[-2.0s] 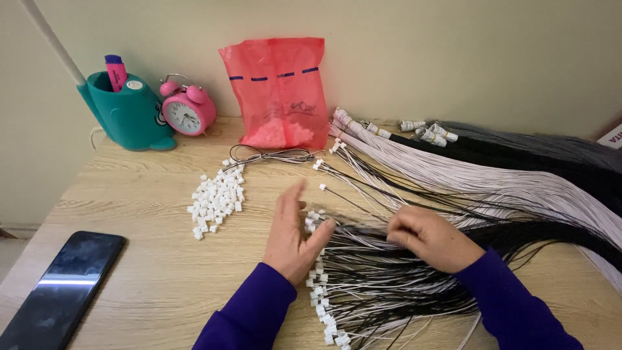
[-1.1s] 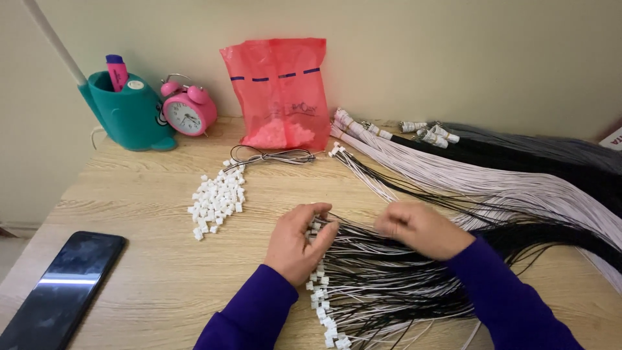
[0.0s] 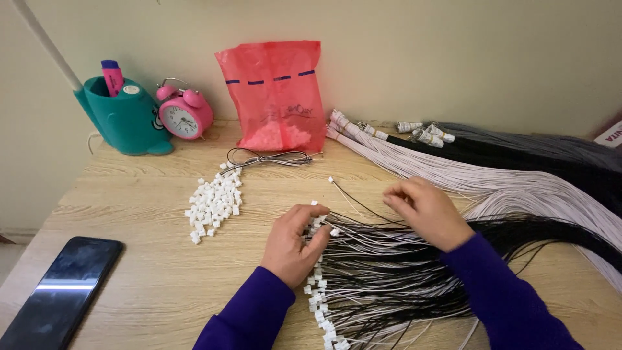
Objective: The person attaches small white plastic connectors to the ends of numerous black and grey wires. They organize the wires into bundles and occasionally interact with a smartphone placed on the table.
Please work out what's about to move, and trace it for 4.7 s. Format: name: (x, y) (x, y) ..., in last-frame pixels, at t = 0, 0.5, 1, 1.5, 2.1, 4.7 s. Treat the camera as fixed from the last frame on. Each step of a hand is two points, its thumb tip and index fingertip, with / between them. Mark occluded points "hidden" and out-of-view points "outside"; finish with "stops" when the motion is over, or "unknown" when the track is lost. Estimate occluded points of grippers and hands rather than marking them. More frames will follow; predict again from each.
black and white wire bundle with connectors: (413, 267) (413, 283) (436, 311) (423, 295) (443, 315) (419, 272)
left hand: (328, 228)/(329, 212) (321, 214)/(319, 190) (391, 285)/(362, 254) (374, 260)/(346, 233) (366, 283)/(359, 253) (435, 210)/(429, 179)
right hand: (387, 200)/(389, 199) (372, 241)/(370, 241) outside/(426, 281) outside/(405, 268) outside/(411, 306) (574, 188)/(567, 189)

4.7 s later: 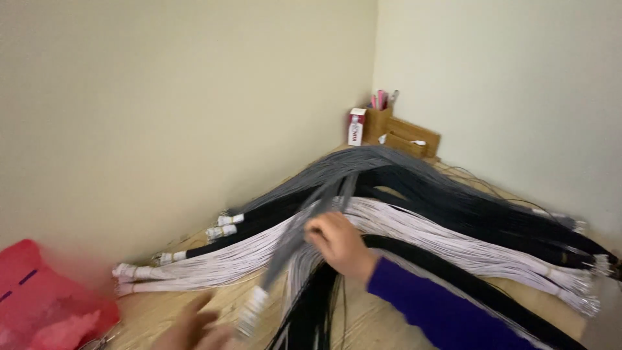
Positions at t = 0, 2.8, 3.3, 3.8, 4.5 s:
thick grey wire bundle: (335, 180) (316, 196) (315, 220) (334, 216) (296, 262)
right hand: (309, 234)/(309, 234) (482, 196)/(516, 201) (452, 225)/(475, 217) (456, 210)/(457, 199) outside

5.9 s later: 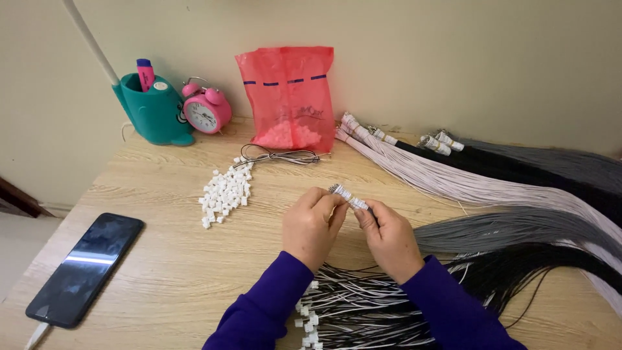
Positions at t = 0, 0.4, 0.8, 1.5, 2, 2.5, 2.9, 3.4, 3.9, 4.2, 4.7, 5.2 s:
left hand: (342, 204)/(341, 203) (340, 207)/(339, 206) (342, 207)/(342, 210) (324, 215)/(336, 179) (342, 213)/(341, 220) (348, 216)/(348, 199) (349, 208)/(351, 205) (361, 218)/(359, 222) (315, 186)/(318, 188) (327, 197)/(327, 199) (353, 211)/(351, 212) (290, 175)/(292, 173)
right hand: (358, 209)/(355, 205) (357, 211)/(356, 206) (359, 207)/(360, 202) (367, 208)/(365, 201) (388, 196)/(376, 200) (380, 199)/(371, 202) (374, 202)/(366, 206) (375, 203)/(370, 202) (362, 214)/(357, 206) (386, 198)/(371, 201) (381, 199)/(370, 205) (374, 205)/(369, 200)

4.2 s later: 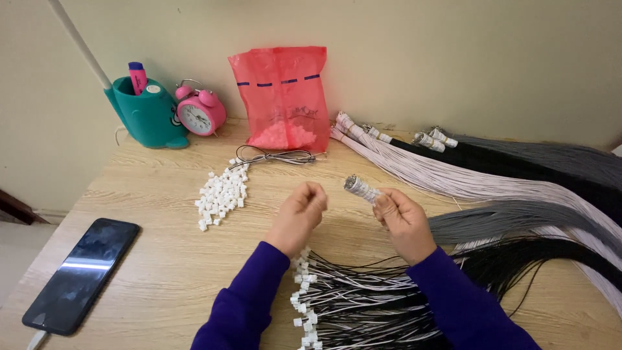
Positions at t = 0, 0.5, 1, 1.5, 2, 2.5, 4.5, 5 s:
thick grey wire bundle: (515, 216) (517, 216) (517, 215) (492, 217) (506, 215) (518, 220) (587, 253) (590, 246)
left hand: (325, 196)/(324, 198) (350, 209)/(348, 210) (287, 175)/(288, 173) (223, 133)/(224, 133) (280, 146)/(283, 135) (349, 209)/(343, 214) unknown
right hand: (383, 196)/(368, 199) (378, 197)/(367, 203) (371, 203)/(366, 198) (364, 210)/(360, 204) (361, 209)/(357, 199) (353, 227)/(358, 194) outside outside

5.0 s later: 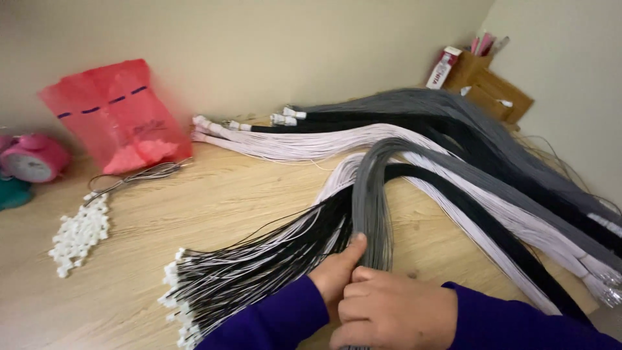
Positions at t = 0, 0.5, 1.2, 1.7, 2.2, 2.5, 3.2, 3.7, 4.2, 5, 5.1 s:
thin bunch of grey wires: hidden hidden hidden hidden (341, 247) (331, 249) (272, 247) (234, 203) (221, 210) (224, 198) (224, 197)
left hand: (361, 235)/(373, 270) (340, 244)/(365, 251) (351, 265)/(355, 259) (349, 284)/(348, 268) (345, 284)/(342, 260) (327, 283)/(336, 279) (248, 280)/(251, 275) (140, 199)/(150, 173) (146, 180)/(195, 171) (198, 203)/(201, 205) (200, 203)/(203, 206)
right hand: (346, 344)/(331, 341) (399, 257)/(387, 247) (360, 251)/(345, 256) (349, 268)/(347, 256) (354, 271)/(354, 264) (371, 259)/(370, 260) (268, 284)/(256, 245) (209, 203)/(218, 216) (199, 215)/(205, 223) (204, 203)/(204, 205) (201, 204)/(202, 203)

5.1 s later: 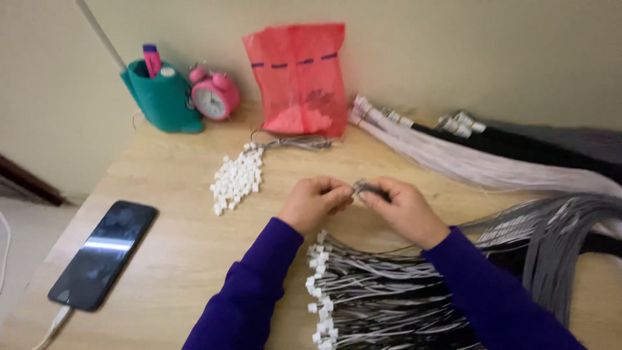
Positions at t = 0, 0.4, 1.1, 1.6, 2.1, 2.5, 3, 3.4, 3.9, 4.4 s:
black and white wire pair with connector: hidden (364, 249) (363, 251) (362, 253) (369, 237) (354, 238) stops
left hand: (352, 191)/(350, 193) (354, 197)/(353, 194) (325, 237)/(328, 229) (325, 232)/(330, 230) (337, 207)/(341, 206) (299, 215)/(297, 194) (122, 257)/(67, 238) (146, 224)/(106, 207) (145, 227)/(96, 200) (82, 308)/(69, 290)
right hand: (360, 194)/(359, 192) (362, 193)/(361, 191) (368, 188)/(365, 191) (366, 191)/(364, 192) (364, 195)/(361, 194) (364, 204)/(358, 192) stops

